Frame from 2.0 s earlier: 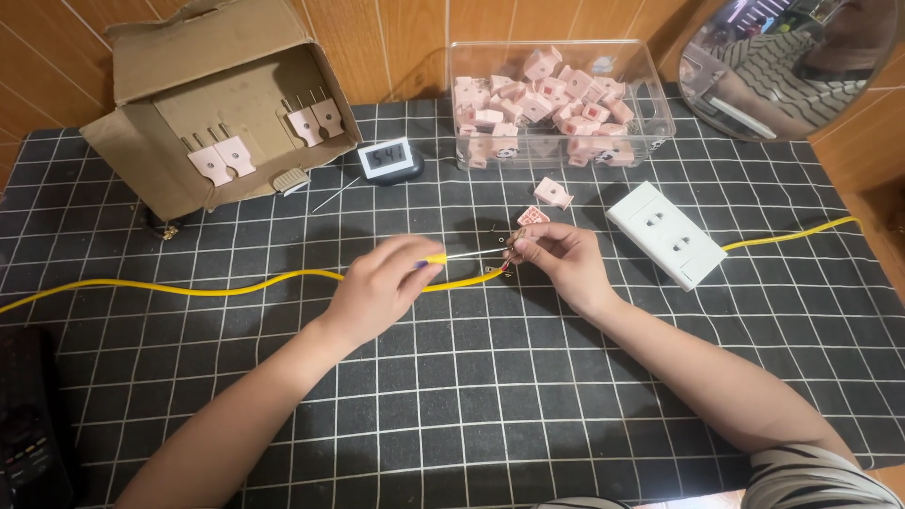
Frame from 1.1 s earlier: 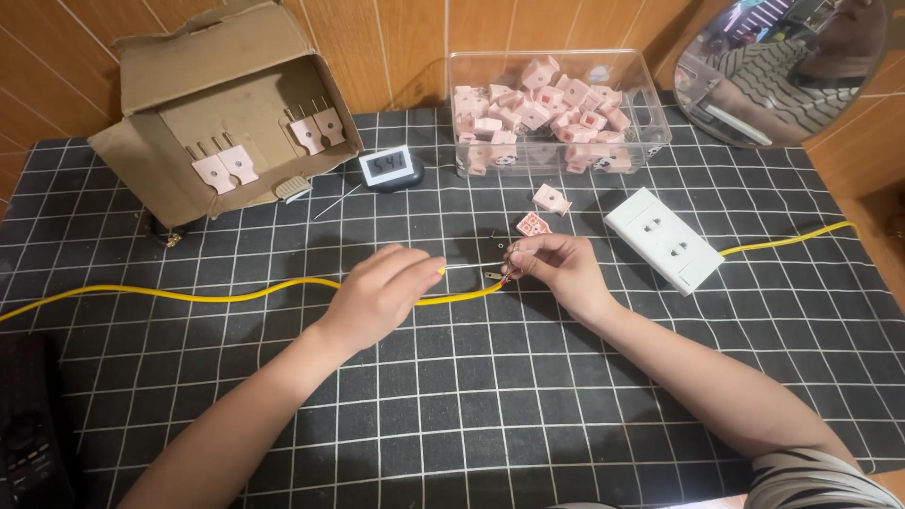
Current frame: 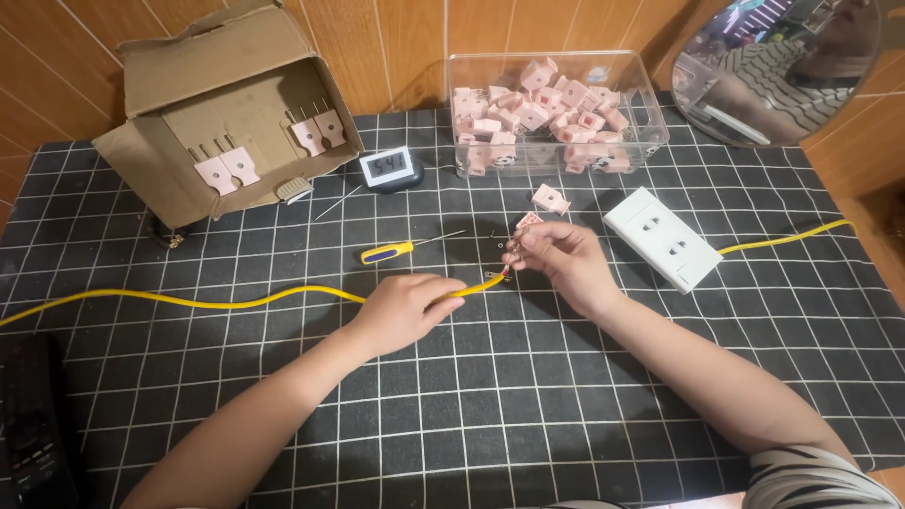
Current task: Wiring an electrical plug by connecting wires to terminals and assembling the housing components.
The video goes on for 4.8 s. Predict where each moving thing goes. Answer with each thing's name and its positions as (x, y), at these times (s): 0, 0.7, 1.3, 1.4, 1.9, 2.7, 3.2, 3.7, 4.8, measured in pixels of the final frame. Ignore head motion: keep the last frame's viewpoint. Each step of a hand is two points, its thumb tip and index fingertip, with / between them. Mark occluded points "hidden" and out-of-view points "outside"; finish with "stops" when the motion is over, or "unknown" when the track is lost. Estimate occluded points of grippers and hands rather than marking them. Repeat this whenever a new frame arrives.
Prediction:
yellow-handled screwdriver: (406, 247) (406, 247) (406, 247) (406, 247) (406, 247) (406, 247) (404, 244) (429, 256) (436, 266)
metal plug pin: (512, 250) (491, 226) (507, 234) (509, 234) (508, 236) (506, 237) stops
metal plug pin: (491, 274) (494, 278) (515, 244) (515, 245) stops
left hand: (460, 299)/(465, 288) (452, 289)/(462, 277) (457, 298)/(477, 285) (458, 300)/(479, 285) (458, 300)/(479, 286) (458, 299)/(474, 288) (387, 261)/(405, 231) (427, 251)/(431, 243) (434, 271)/(434, 260)
right hand: (523, 236)/(514, 234) (498, 282)/(495, 277) (525, 236)/(521, 232) (522, 238)/(519, 234) (519, 244)/(517, 239) (521, 246)/(517, 244) (520, 246)/(514, 245) (519, 248)/(515, 247) (513, 253)/(512, 251)

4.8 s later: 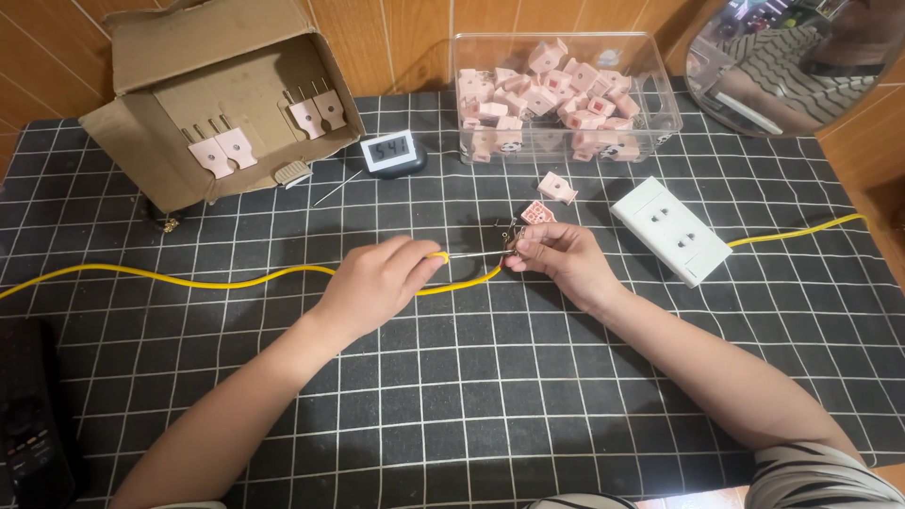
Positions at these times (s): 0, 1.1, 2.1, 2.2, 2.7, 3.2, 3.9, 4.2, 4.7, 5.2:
yellow-handled screwdriver: (440, 257) (416, 237) stops
yellow cable: (266, 277) (259, 275) (258, 296) (261, 301) (271, 309) (269, 314) (268, 320) (268, 320) (271, 325) (271, 314)
pink plug housing base: (537, 213) (537, 213) (520, 254) (522, 255) (524, 252) (516, 252) (518, 255) (519, 256) (509, 264) (508, 264)
metal plug pin: (518, 243) (509, 246) (498, 245) (500, 246) (524, 244) stops
left hand: (436, 263)/(437, 251) (422, 246)/(422, 229) (466, 293)/(478, 287) (469, 299)/(486, 281) (476, 308)/(504, 282) (467, 303)/(497, 278) (467, 305)/(496, 282) (467, 307)/(494, 284) (474, 321)/(499, 297) (482, 312)/(502, 290)
right hand: (518, 244)/(516, 242) (510, 257)/(507, 256) (518, 270)/(523, 226) (516, 272)/(514, 242) (507, 266)/(501, 245) (503, 266)/(495, 237) (502, 264)/(498, 250) (504, 259)/(499, 259) (508, 251)/(489, 259) (507, 248)/(489, 268)

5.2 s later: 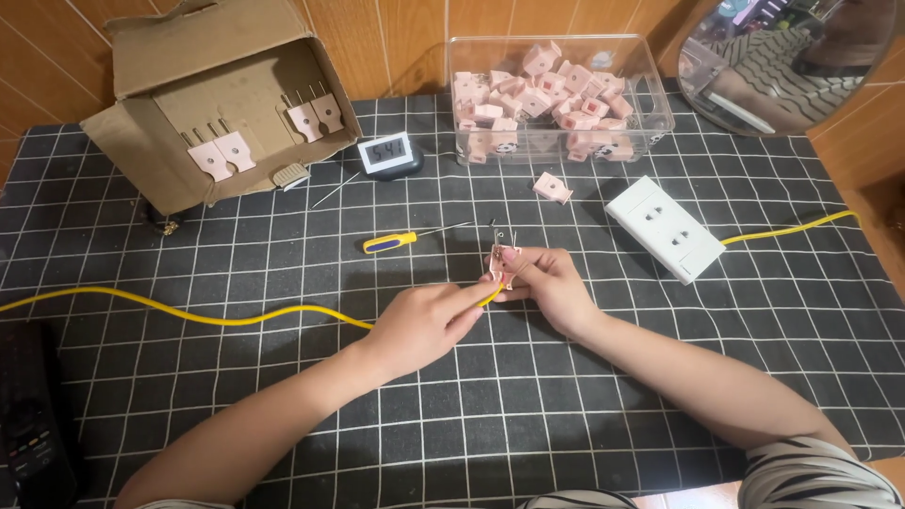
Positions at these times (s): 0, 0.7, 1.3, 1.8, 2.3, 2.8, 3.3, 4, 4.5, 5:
yellow cable: (270, 314) (262, 297) (267, 301) (268, 308) (264, 313) (267, 312) (247, 325) (264, 319) stops
pink plug housing base: (503, 263) (496, 276) (497, 273) (500, 272) (499, 280) stops
pink plug housing cover: (552, 188) (552, 188) (552, 188) (552, 188) (552, 188) (552, 188) (566, 193) (500, 224) (449, 249) (473, 254)
metal plug pin: (513, 246) (503, 260) (504, 259) (507, 256) (506, 263) (504, 261) (505, 261) (503, 259) (504, 259) hidden
left hand: (479, 310)/(498, 288) (468, 319)/(487, 311) (470, 323)/(492, 298) (483, 316)/(495, 296) (493, 258)/(499, 251) (494, 257)/(498, 248) (556, 220)/(567, 208) (442, 274)/(453, 267) (456, 282)/(458, 259) (482, 278)/(483, 246)
right hand: (503, 247)/(485, 267) (490, 267)/(478, 270) (493, 266)/(482, 266) (496, 262)/(483, 265) (490, 271)/(480, 283) stops

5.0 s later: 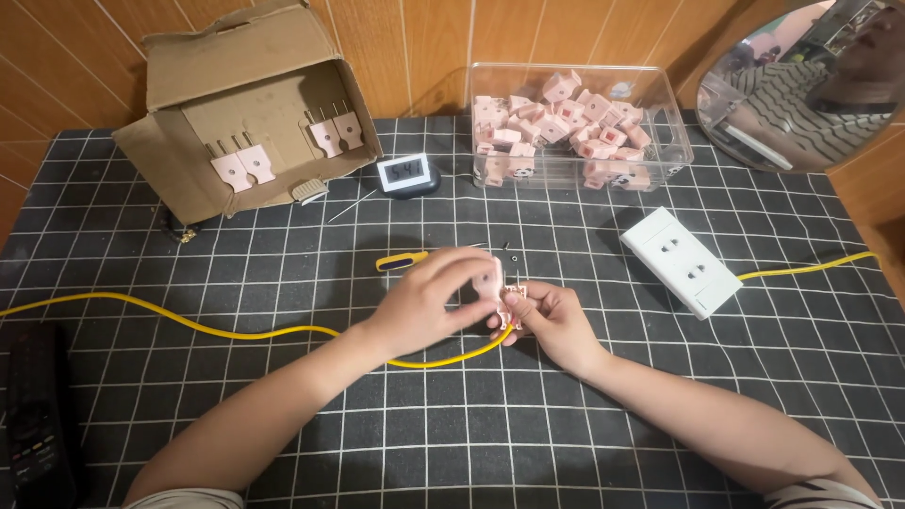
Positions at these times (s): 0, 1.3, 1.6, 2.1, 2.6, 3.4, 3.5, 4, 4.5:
pink plug housing cover: (486, 280) (506, 302) (506, 302) (507, 303) (513, 297) (518, 297) (518, 297) (506, 309) (504, 317)
left hand: (494, 304)/(497, 272) (507, 326)/(513, 301) (505, 327)/(513, 305) (501, 326)/(510, 306) (501, 324)/(515, 301) (506, 328)/(523, 297) (506, 328)/(525, 296) (509, 317)/(515, 275) (506, 313)/(517, 290)
right hand: (505, 295)/(491, 301) (502, 299)/(490, 297) (503, 302)/(490, 297) (506, 307)/(491, 296) (507, 311)/(491, 289) (498, 305)/(492, 295) (498, 303)/(489, 293) (491, 316)/(485, 306) (490, 330)/(485, 315)

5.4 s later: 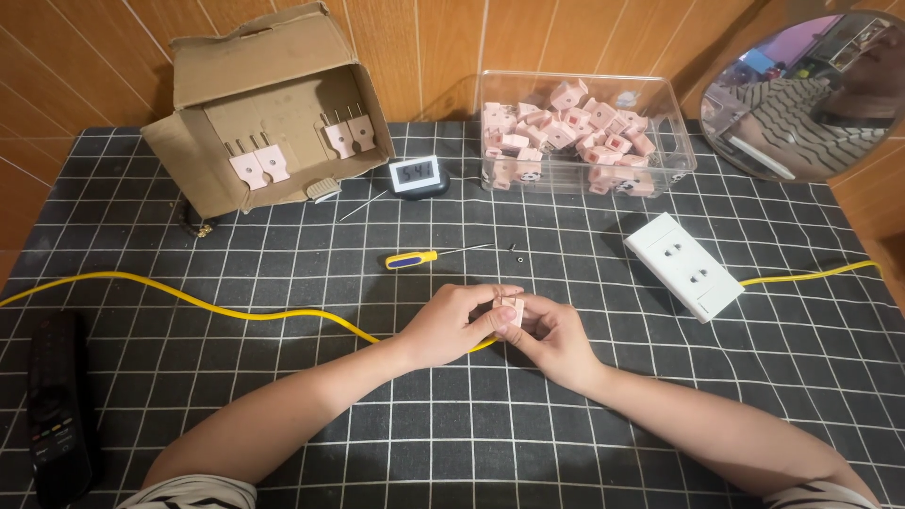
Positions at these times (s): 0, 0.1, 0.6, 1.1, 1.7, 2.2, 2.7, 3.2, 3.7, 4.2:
pink plug housing base: (509, 312) (509, 312) (508, 312) (501, 336) (495, 383) (508, 314) (519, 291) (515, 291) (513, 299) (510, 302)
pink plug housing cover: (511, 312) (511, 312) (508, 314) (501, 335) (495, 374) (508, 311) (519, 288) (515, 288) (513, 296) (509, 301)
small dark screw: (512, 246) (512, 246) (512, 246) hidden hidden hidden hidden hidden hidden (502, 308)
left hand: (513, 306)/(522, 287) (513, 305)/(521, 287) (510, 291)/(522, 297) (510, 296)/(527, 274) (490, 273)/(513, 261) (504, 256)/(503, 253) (462, 296)/(470, 287) (484, 285)/(495, 275) (509, 307)/(503, 299) (501, 315)/(498, 308)
right hand: (494, 326)/(488, 308) (493, 326)/(487, 309) (496, 324)/(492, 305) (490, 350)/(484, 323) (489, 381)/(476, 363) (496, 328)/(490, 303) (507, 297)/(500, 282) (500, 301)/(497, 279) (493, 318)/(493, 277) (498, 322)/(502, 273)

